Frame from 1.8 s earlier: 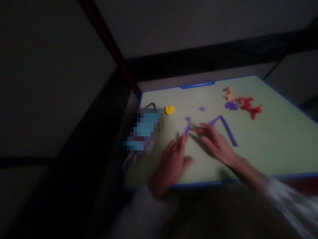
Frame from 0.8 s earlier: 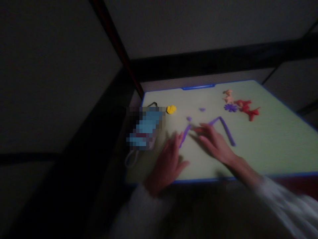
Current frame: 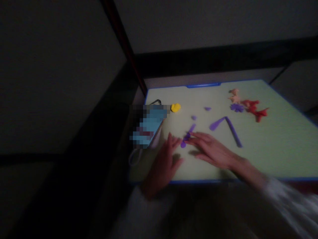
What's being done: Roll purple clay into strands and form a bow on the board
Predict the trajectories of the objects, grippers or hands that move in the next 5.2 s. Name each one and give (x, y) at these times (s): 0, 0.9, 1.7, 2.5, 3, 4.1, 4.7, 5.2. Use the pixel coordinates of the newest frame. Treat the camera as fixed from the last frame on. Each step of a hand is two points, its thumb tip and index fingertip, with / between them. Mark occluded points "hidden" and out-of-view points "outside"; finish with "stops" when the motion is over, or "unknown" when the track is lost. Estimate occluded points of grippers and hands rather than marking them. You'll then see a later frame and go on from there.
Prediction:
left hand: (182, 159)/(171, 134) (181, 158)/(175, 136) (179, 156)/(173, 136) (180, 157)/(177, 137) (180, 157)/(177, 138) (183, 159)/(180, 137) (181, 158)/(179, 138) (173, 154)/(171, 139)
right hand: (194, 159)/(187, 144) (192, 160)/(184, 141) (193, 162)/(184, 141) (198, 158)/(190, 133) (190, 162)/(183, 137) (189, 159)/(182, 138) (188, 163)/(181, 138) (189, 164)/(180, 145)

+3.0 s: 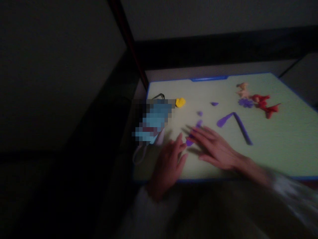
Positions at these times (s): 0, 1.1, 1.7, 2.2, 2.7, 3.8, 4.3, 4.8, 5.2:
left hand: (186, 154)/(184, 134) (189, 157)/(187, 133) (188, 155)/(186, 135) (179, 151)/(178, 136) (178, 151)/(181, 143) (179, 151)/(181, 144) (179, 151)/(181, 140) (200, 164)/(194, 132) (207, 163)/(200, 129)
right hand: (198, 160)/(190, 134) (197, 156)/(189, 134) (195, 160)/(188, 134) (196, 162)/(186, 142) (197, 157)/(190, 132) (198, 160)/(190, 137) (201, 159)/(195, 134) (219, 135)/(222, 115) (220, 134)/(222, 116)

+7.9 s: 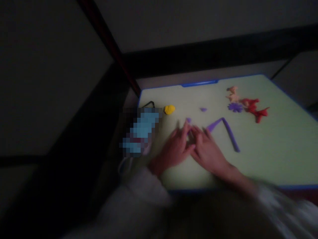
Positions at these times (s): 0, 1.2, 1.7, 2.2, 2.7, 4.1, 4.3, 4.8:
short flattened purple clay strip: (186, 137) (182, 140) (184, 139) (188, 146) (188, 157) (184, 153) stops
left hand: (194, 145)/(190, 121) (169, 139)/(170, 134) (182, 145)/(181, 137) (173, 151)/(179, 149) (191, 173)/(189, 154) (177, 169)/(166, 153) (178, 169)/(167, 153) (179, 168)/(172, 154)
right hand: (188, 148)/(190, 130) (190, 128)/(191, 129) (189, 129)/(189, 127) (211, 147)/(203, 145) (205, 171)/(197, 156) (197, 173)/(183, 158) (200, 172)/(186, 157) (198, 174)/(187, 156)

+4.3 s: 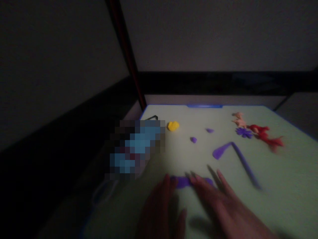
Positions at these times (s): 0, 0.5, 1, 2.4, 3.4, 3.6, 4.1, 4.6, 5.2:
left hand: (179, 206)/(167, 177) (179, 206)/(173, 180) (190, 215)/(185, 184) (204, 217)/(199, 178) (199, 208)/(191, 170) (199, 208)/(193, 171) (203, 222)/(200, 180) (197, 214)/(196, 172) (198, 215)/(196, 174)
right hand: (210, 217)/(191, 187) (208, 221)/(193, 185) (211, 226)/(198, 180) (215, 216)/(211, 172) (206, 236)/(202, 182) (205, 235)/(199, 181) (230, 195)/(219, 175) (208, 177)/(205, 177) (208, 178)/(204, 179)

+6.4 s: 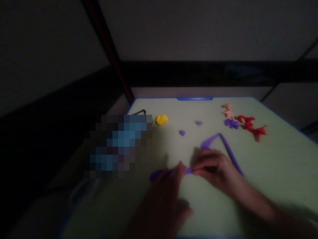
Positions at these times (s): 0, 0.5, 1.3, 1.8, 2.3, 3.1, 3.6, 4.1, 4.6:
left hand: (183, 203)/(182, 166) (183, 202)/(182, 165) (182, 203)/(184, 164) (183, 202)/(184, 163) (183, 204)/(183, 166) (182, 204)/(184, 166) (181, 200)/(183, 165) (180, 202)/(182, 166) (194, 213)/(195, 169)
right hand: (193, 171)/(191, 175) (189, 171)/(188, 177) (191, 170)/(191, 177) (195, 170)/(192, 175) (198, 170)/(197, 178) (195, 173)/(192, 170) (195, 169)/(194, 176) (197, 171)/(196, 174) (207, 194)/(196, 170)

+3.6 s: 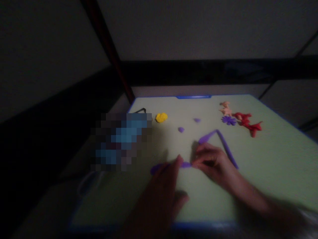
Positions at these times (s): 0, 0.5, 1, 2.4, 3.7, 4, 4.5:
short flattened purple clay strip: (174, 167) (174, 167) (174, 166) (171, 166) (177, 165) (182, 162) (208, 128)
left hand: (180, 192)/(181, 160) (179, 193)/(181, 160) (192, 203)/(192, 162) (192, 163)/(195, 167) (174, 157)/(177, 154) (178, 167)/(177, 166) (200, 132)/(201, 132)
right hand: (193, 163)/(192, 169) (195, 165)/(194, 168) (203, 186)/(194, 164) (216, 176)/(207, 164) (194, 163)/(195, 168) (199, 161)/(197, 167) (219, 120)/(219, 125)

